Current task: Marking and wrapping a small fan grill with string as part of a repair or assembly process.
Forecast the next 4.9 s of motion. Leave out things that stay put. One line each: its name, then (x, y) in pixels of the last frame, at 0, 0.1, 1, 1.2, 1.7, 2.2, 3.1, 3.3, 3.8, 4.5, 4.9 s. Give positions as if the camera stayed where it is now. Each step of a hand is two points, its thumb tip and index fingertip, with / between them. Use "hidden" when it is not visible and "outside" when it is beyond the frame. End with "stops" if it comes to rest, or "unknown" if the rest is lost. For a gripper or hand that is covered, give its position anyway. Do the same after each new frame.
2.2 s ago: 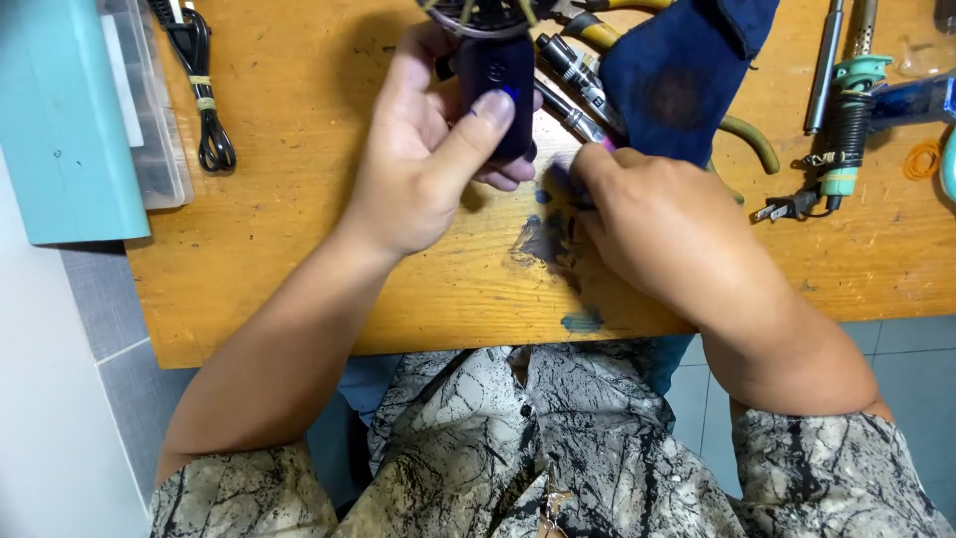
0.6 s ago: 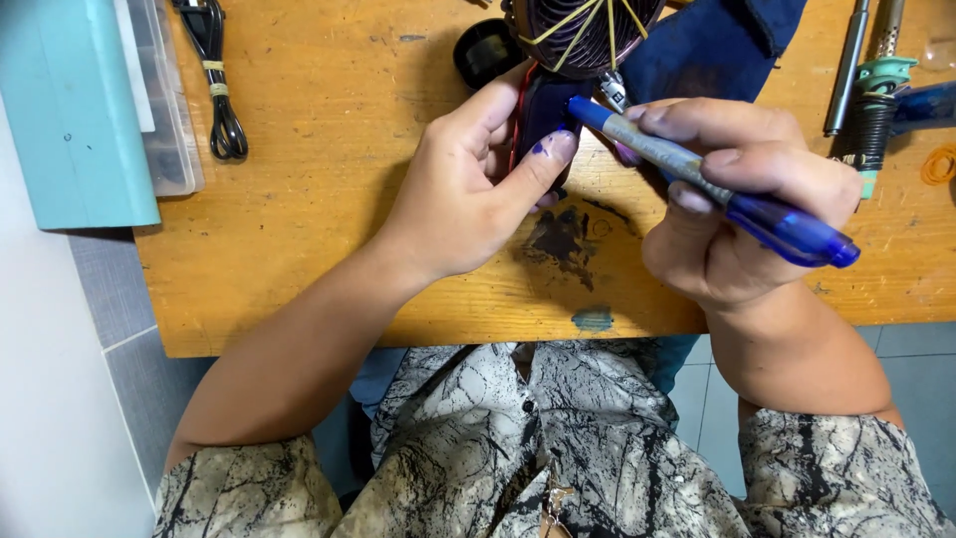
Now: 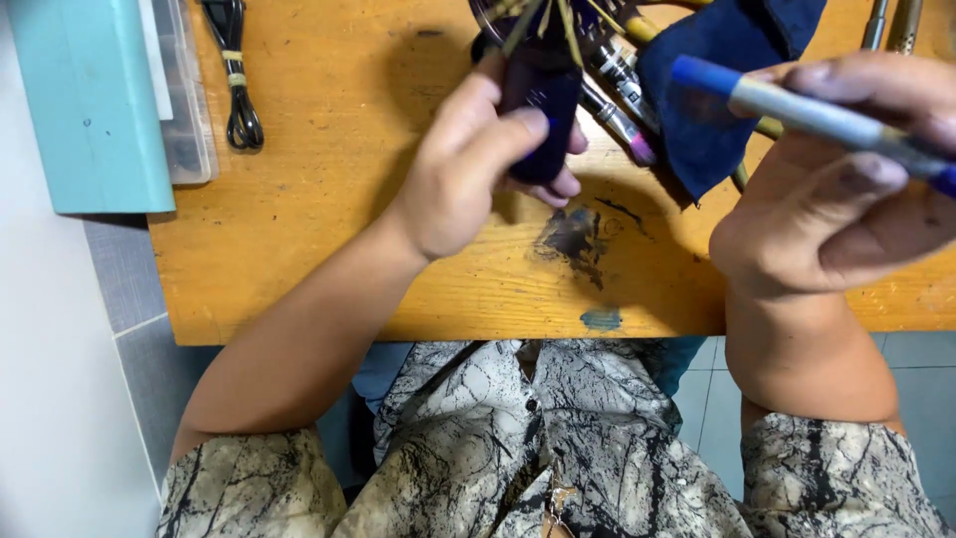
small dark purple handheld fan: (541, 75) (529, 70) (522, 50) (512, 53) (541, 55) (493, 60) (532, 35) (536, 54) (551, 122) (531, 124) (537, 144)
blue marker pen: (822, 123) (806, 127) (757, 140) (613, 159) (590, 160) (536, 167) (613, 217) stops
dark purple battery cover: hidden hidden hidden hidden hidden hidden (612, 94) (656, 29) (649, 68) (630, 65) (545, 96)
navy blue cloth: (717, 90) (717, 90) (717, 90) (717, 90) (717, 90) (717, 90) (717, 90) (717, 90) (717, 90) (717, 90) (685, 94)
left hand: (540, 120)/(558, 96) (509, 93)/(552, 80) (478, 106)/(548, 109) (464, 93)/(539, 104) (512, 102)/(560, 108) (456, 58)/(529, 93) (561, 153)/(561, 87) (545, 150)/(546, 111) (566, 190)/(551, 219) (532, 114)/(480, 176) (539, 102)/(541, 127)
right hand: (888, 169)/(928, 125) (842, 155)/(869, 119) (726, 136)/(744, 87) (598, 158)/(616, 81) (583, 185)/(594, 115) (533, 178)/(542, 115) (638, 107)/(656, 59) (693, 60)/(701, 38) (671, 72)/(686, 63) (651, 77)/(677, 72) (687, 54)/(707, 16)

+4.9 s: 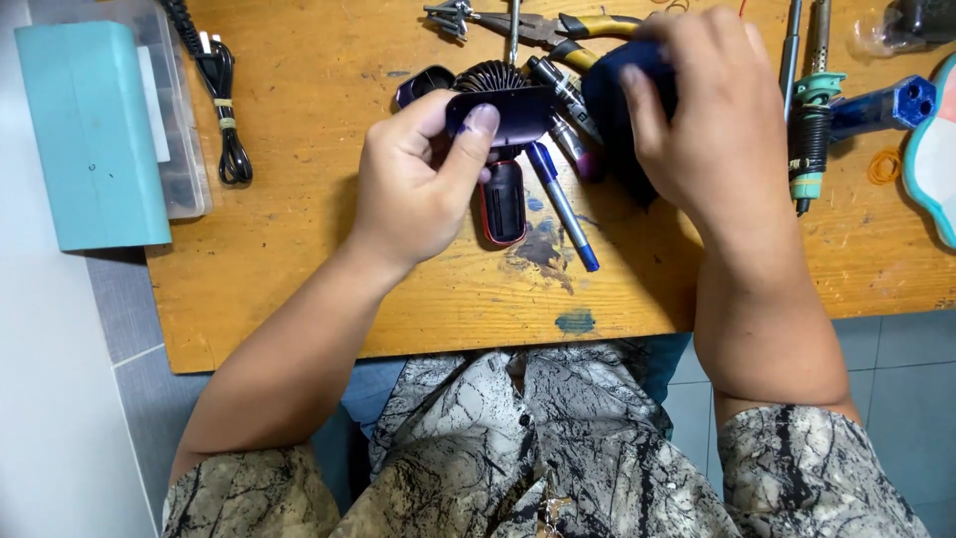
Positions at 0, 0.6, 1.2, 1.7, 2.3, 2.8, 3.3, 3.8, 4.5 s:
dark purple battery cover: (502, 115) (521, 144) (493, 136) (537, 183) (542, 185) (536, 169) (494, 131) (528, 186) (487, 167)
navy blue cloth: (624, 108) (630, 127) (593, 113) (582, 101) (567, 130) (580, 131) (603, 114) (618, 151) (593, 216)
left hand: (496, 120)/(503, 143) (513, 144)/(513, 141) (471, 130)/(503, 124) (528, 177)/(519, 172) (545, 186)/(536, 183) (527, 168)/(524, 162) (466, 114)/(497, 40) (509, 185)/(515, 173) (510, 241)/(516, 216)
right hand: (629, 76)/(642, 43) (609, 75)/(620, 56) (663, 67)/(667, 51) (672, 52)/(682, 34) (598, 117)/(587, 52) (603, 119)/(607, 41) (619, 123)/(626, 49) (605, 148)/(647, 126) (683, 264)/(649, 258)

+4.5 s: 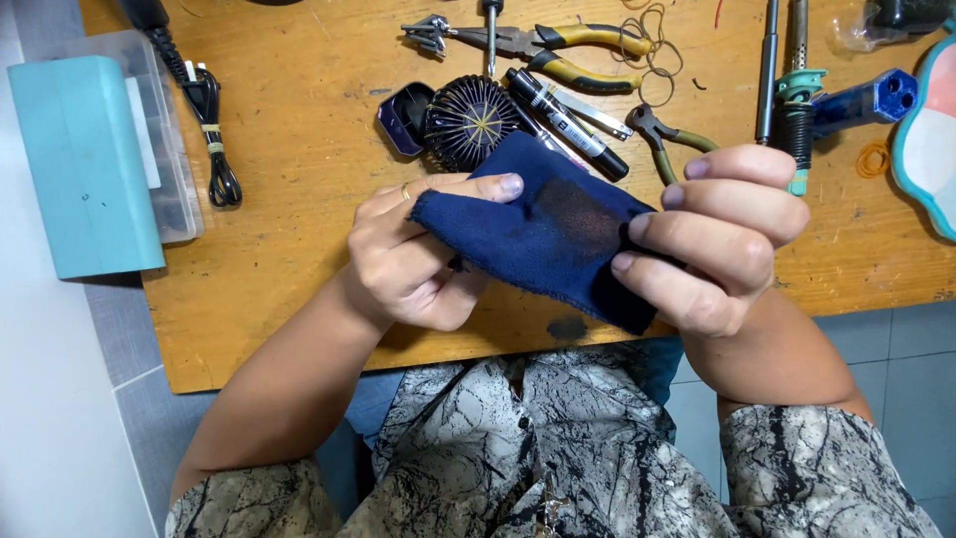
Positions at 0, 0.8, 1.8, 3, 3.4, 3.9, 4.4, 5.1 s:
dark purple battery cover: (459, 180) (414, 161) (499, 170) (479, 142) hidden hidden hidden hidden
navy blue cloth: (550, 227) (508, 134) (550, 157) (635, 123) (565, 164) (535, 146) (504, 129) (520, 169)
left hand: (485, 252)/(492, 227) (378, 137)/(429, 141) (501, 178)/(510, 143) (456, 130)/(459, 120) (500, 176)/(532, 156) (496, 164)/(509, 152) (484, 151)/(489, 160) (494, 163)/(516, 135)
right hand: (650, 269)/(618, 263) (586, 144)/(524, 131) (543, 161)/(535, 164) (647, 160)/(629, 116) (626, 145)/(575, 101) (622, 97)/(625, 17) (599, 130)/(614, 95) (544, 152)/(547, 144)

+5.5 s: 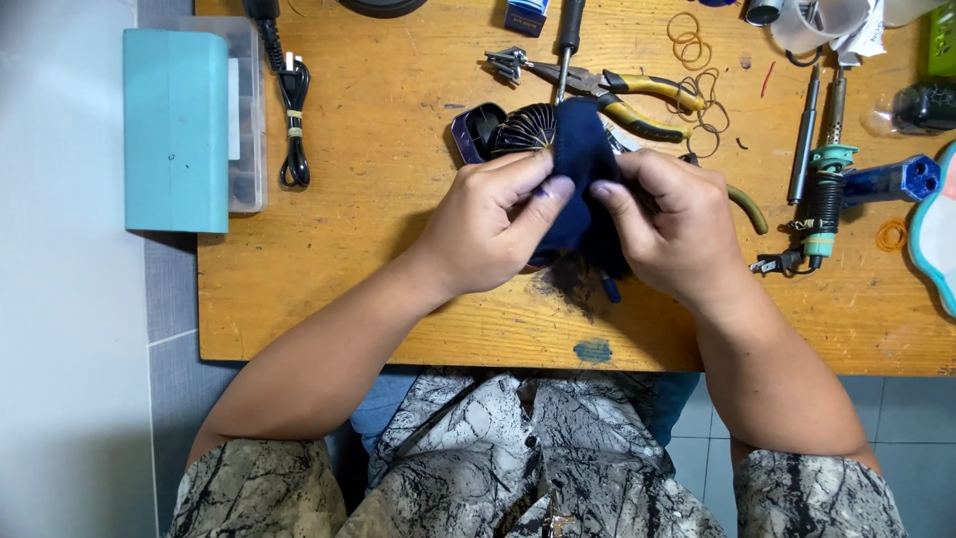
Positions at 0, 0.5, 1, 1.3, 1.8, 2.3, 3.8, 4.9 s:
navy blue cloth: (583, 187) (584, 180) (581, 172) (577, 171) (574, 187) (578, 195) (626, 155) (588, 204)
left hand: (554, 183)/(574, 184) (566, 181)/(585, 171) (550, 173)/(576, 162) (546, 171)/(552, 183) (543, 193)/(537, 217) (536, 177)/(554, 201) (568, 206)/(593, 170) (547, 199)/(568, 195)
right hand: (607, 178)/(605, 176) (618, 177)/(611, 180) (608, 179)/(592, 167) (621, 175)/(596, 164) (607, 188)/(590, 174) (613, 185)/(597, 169) (629, 158)/(629, 155) (594, 200)/(593, 204)

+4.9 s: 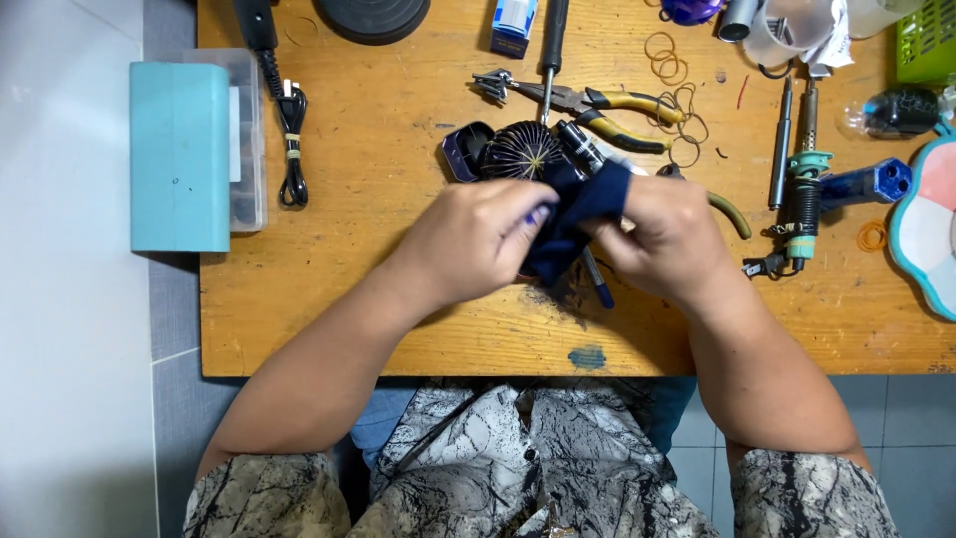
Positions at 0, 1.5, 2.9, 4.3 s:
dark purple battery cover: hidden hidden (515, 157) (565, 199)
navy blue cloth: (575, 214) (577, 207) (586, 200) (599, 216)
left hand: (535, 211)/(556, 206) (530, 181)/(548, 167) (493, 165)/(490, 153) (546, 191)/(554, 186)
right hand: (581, 210)/(580, 214) (624, 209)/(604, 199) (615, 194)/(592, 167) (613, 186)/(601, 192)

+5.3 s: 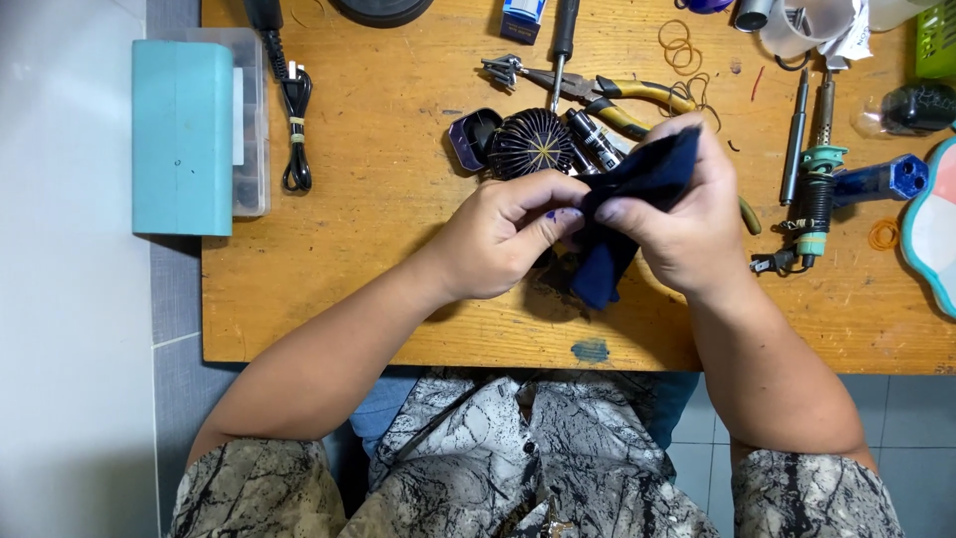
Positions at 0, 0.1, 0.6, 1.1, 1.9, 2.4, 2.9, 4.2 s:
small dark purple handheld fan: (532, 149) (532, 149) (532, 149) (532, 149) (532, 149) (532, 149) (532, 149) (552, 130)
dark purple battery cover: hidden hidden hidden hidden hidden hidden (555, 138) (611, 137)
navy blue cloth: (627, 202) (603, 213) (624, 226) (597, 208) (597, 212) (597, 232) (733, 115) (734, 122)
left hand: (577, 209)/(600, 210) (566, 194)/(591, 195) (588, 249)/(615, 212) (577, 233)/(588, 202) (555, 222)/(593, 217) (583, 248)/(599, 222) (539, 169)/(537, 157) (541, 185)/(525, 157)
right hand: (597, 200)/(647, 148) (565, 234)/(610, 174) (596, 189)/(618, 210) (598, 195)/(608, 192) (582, 205)/(591, 170) (647, 174)/(642, 227) (708, 96)/(774, 45) (591, 180)/(654, 98)

